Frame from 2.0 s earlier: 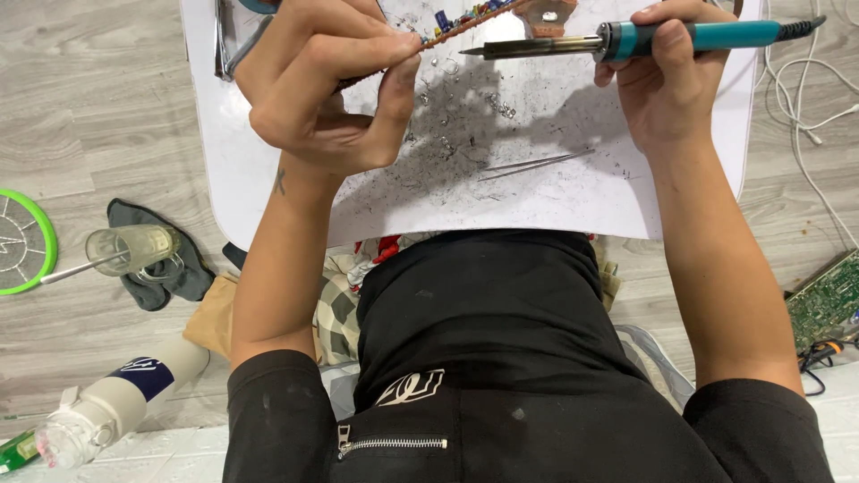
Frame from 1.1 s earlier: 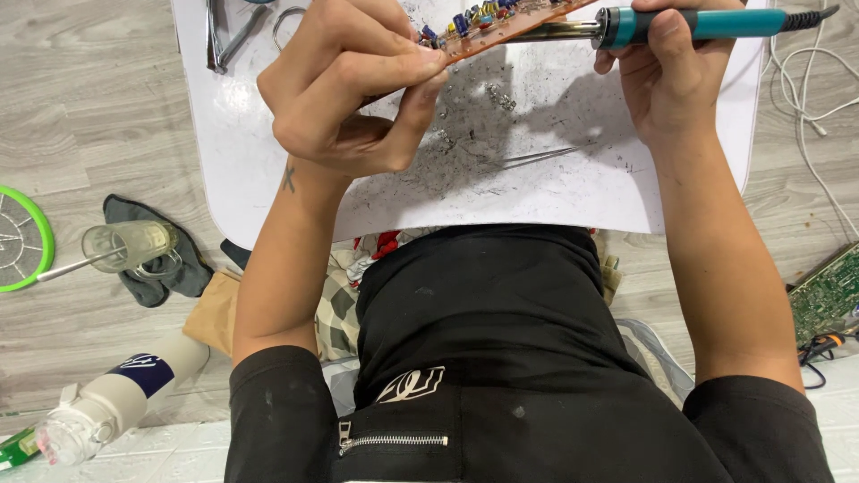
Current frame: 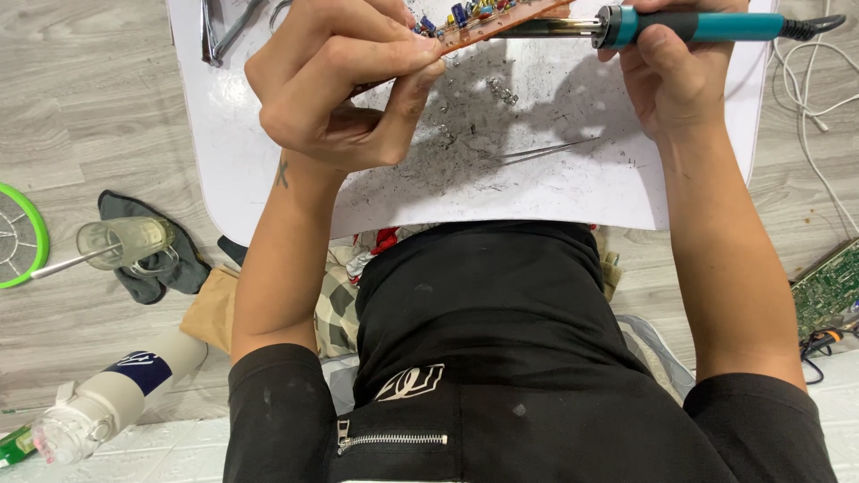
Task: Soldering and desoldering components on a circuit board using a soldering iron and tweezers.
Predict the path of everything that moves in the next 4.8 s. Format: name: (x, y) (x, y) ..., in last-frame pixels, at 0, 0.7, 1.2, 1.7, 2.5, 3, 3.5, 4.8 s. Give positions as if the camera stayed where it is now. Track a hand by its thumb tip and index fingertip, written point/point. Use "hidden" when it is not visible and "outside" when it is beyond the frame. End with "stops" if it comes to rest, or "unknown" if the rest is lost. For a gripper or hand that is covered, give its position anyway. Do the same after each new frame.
green and orange circuit board: (476, 30) (480, 26) (481, 27) (490, 30) (524, 40) (511, 28) (485, 21) (484, 30)
teal soldering iron: (631, 27) (632, 21) (637, 19) (644, 17) (663, 24) (646, 23) (636, 23) (630, 27)
left hand: (433, 49)/(426, 49) (439, 51)/(433, 50) (441, 47)/(434, 52) (446, 70)/(446, 71) (480, 99)/(471, 97) (459, 83)/(451, 78) (436, 46)/(431, 47) (443, 51)/(437, 52)
right hand: (646, 30)/(646, 8) (656, 16)/(645, 7) (658, 10)/outside (662, 10)/outside (672, 19)/outside (676, 12)/outside (665, 17)/(641, 10) (653, 24)/(643, 10)

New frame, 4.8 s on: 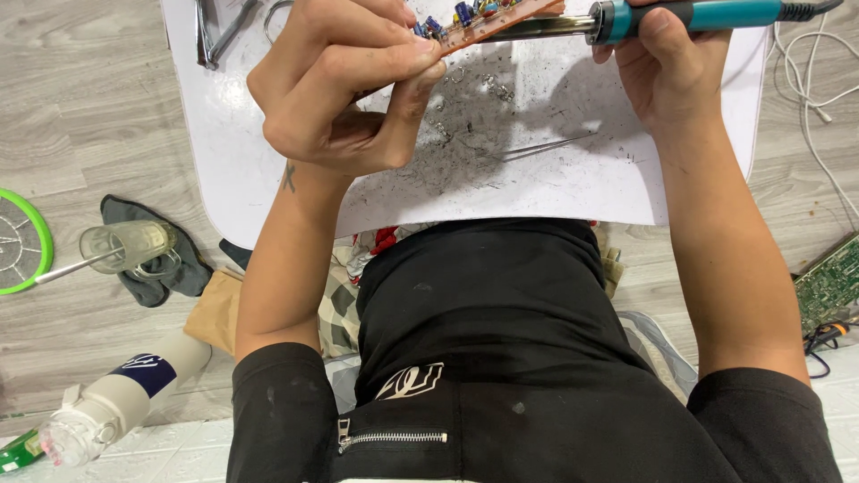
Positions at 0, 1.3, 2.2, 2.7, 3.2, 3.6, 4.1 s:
green and orange circuit board: (472, 27) (465, 32) (466, 37) (467, 39) (465, 40) (461, 41) (455, 43)

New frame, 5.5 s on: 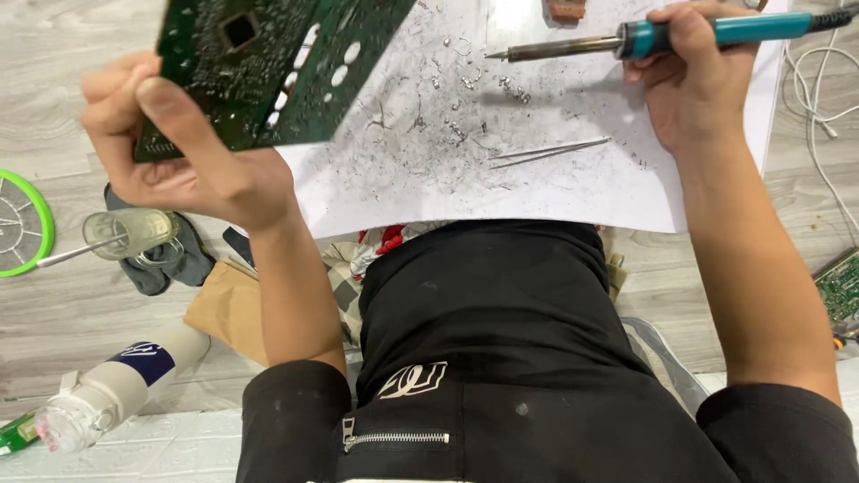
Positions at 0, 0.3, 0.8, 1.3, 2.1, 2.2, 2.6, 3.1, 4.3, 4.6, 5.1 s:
green and orange circuit board: (275, 60) (269, 84) (272, 112) (289, 138) (308, 137) stops
teal soldering iron: (652, 38) (654, 41) (660, 41) (663, 54) (674, 55) (667, 58) (742, 20) outside outside outside outside
left hand: (145, 84)/(168, 102) (143, 107)/(141, 100) (157, 142)/(162, 150) (197, 178)/(164, 160) (273, 194)/(266, 187) (343, 206)/(350, 204) (417, 224)/(444, 224) (454, 233)/(471, 228) (468, 223)/(478, 212) (470, 220)/(479, 209) (466, 225)/(471, 224)
right hand: (683, 11)/(675, 15) (690, 11)/(672, 19) (691, 15)/(674, 25) (716, 31)/(667, 38) (748, 26)/(715, 41) (742, 28)/(704, 42) outside/(773, 11) outside (754, 23)/(743, 34) (765, 19)/(733, 14) (768, 46)/(724, 24)

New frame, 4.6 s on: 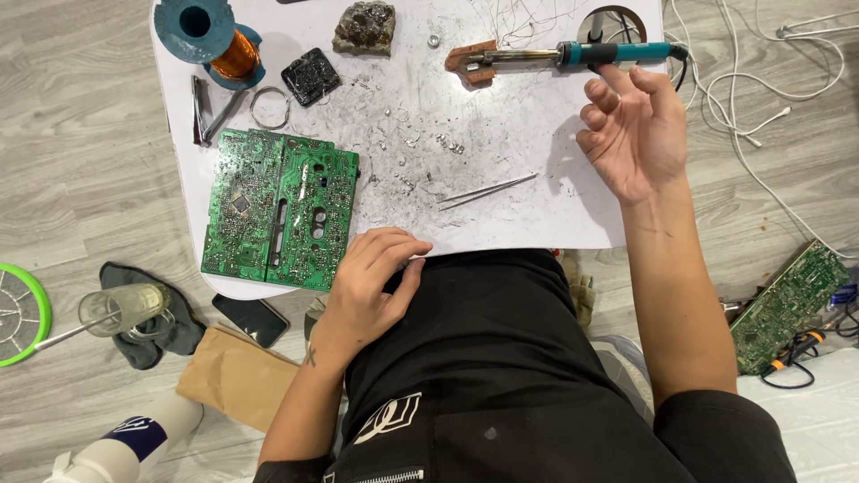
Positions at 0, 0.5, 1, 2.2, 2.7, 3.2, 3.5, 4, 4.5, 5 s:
metal tweezers: (490, 189) (490, 189) (490, 189) (428, 213) (441, 182) (412, 191) (426, 187) (413, 188) (423, 169) (396, 101)
left hand: (419, 258)/(425, 248) (415, 262)/(421, 261) (410, 257)/(434, 252) (324, 246)/(331, 246) (323, 245)/(330, 245) (321, 244)/(329, 243) (325, 244)/(331, 244) (328, 244)/(335, 244) (325, 245)/(332, 245) (321, 245)/(325, 246)
right hand: (628, 74)/(606, 71) (631, 94)/(603, 79) (607, 122)/(592, 92) (443, 209)/(437, 213) (462, 188)/(451, 189) (435, 203)/(423, 201) (442, 202)/(435, 198) (424, 196)/(416, 191) (447, 178)/(439, 174) (428, 83)/(425, 92)

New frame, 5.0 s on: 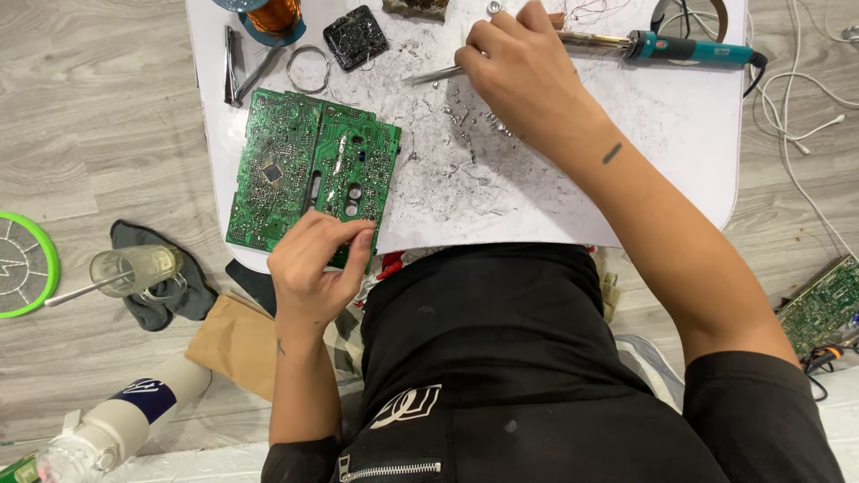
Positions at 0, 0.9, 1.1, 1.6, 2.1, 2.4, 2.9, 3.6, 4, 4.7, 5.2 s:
metal tweezers: (447, 72) (443, 104) (462, 111) (498, 93) (517, 100) (525, 90) (525, 121) (535, 117) (556, 123) (547, 125) (571, 125)
left hand: (365, 226)/(369, 228) (364, 227)/(369, 229) (367, 229)/(369, 230) (367, 228)/(368, 230) (464, 270)/(461, 266) (476, 270)/(472, 267) (482, 264)/(479, 262) (480, 259)/(477, 259) (479, 258)/(475, 258) (479, 255)/(475, 256) (480, 254)/(481, 252)
right hand: (486, 55)/(483, 65) (467, 78)/(473, 85) (485, 88)/(485, 90) (518, 84)/(518, 84) (541, 104)/(532, 100) (544, 99)/(537, 93) (551, 129)/(539, 121) (559, 128)/(547, 120) (581, 133)/(569, 121) (573, 134)/(559, 122) (590, 142)/(584, 130)

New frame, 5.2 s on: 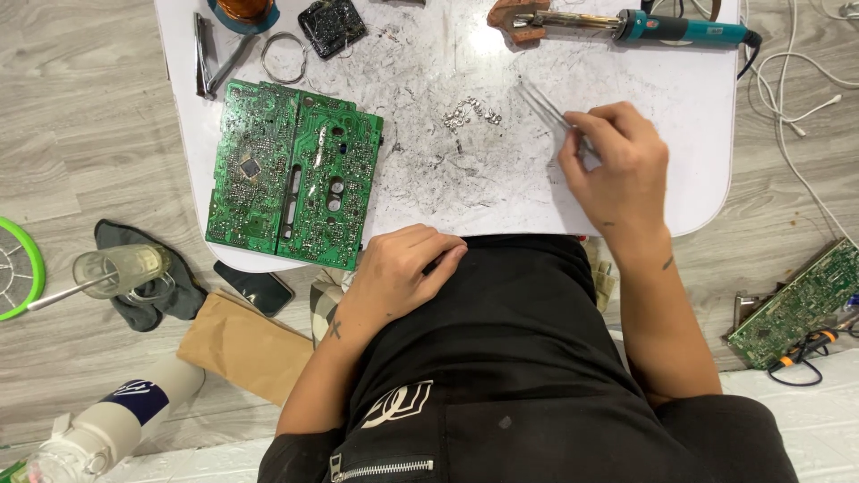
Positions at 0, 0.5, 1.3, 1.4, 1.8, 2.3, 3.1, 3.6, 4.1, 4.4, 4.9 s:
metal tweezers: (553, 113) (585, 114) (647, 120) (628, 124) (588, 111) (659, 113) (624, 137) (613, 141) stops
left hand: (462, 249)/(464, 247) (464, 248)/(465, 247) (470, 248)/(471, 249) (469, 247)/(470, 247) (468, 246)/(469, 247) (468, 245)/(470, 246) (469, 244)/(465, 248) (452, 241)/(441, 266) (461, 267)/(461, 257) (336, 199)/(421, 190) (28, 370)/(48, 368)
right hand: (574, 131)/(567, 118) (596, 133)/(594, 121) (658, 142)/(659, 125) (632, 148)/(634, 129) (604, 145)/(603, 123) (670, 148)/(675, 127) (645, 152)/(643, 140) (627, 153)/(638, 141) (598, 214)/(569, 222) (548, 212)/(534, 205) (613, 176)/(603, 176)

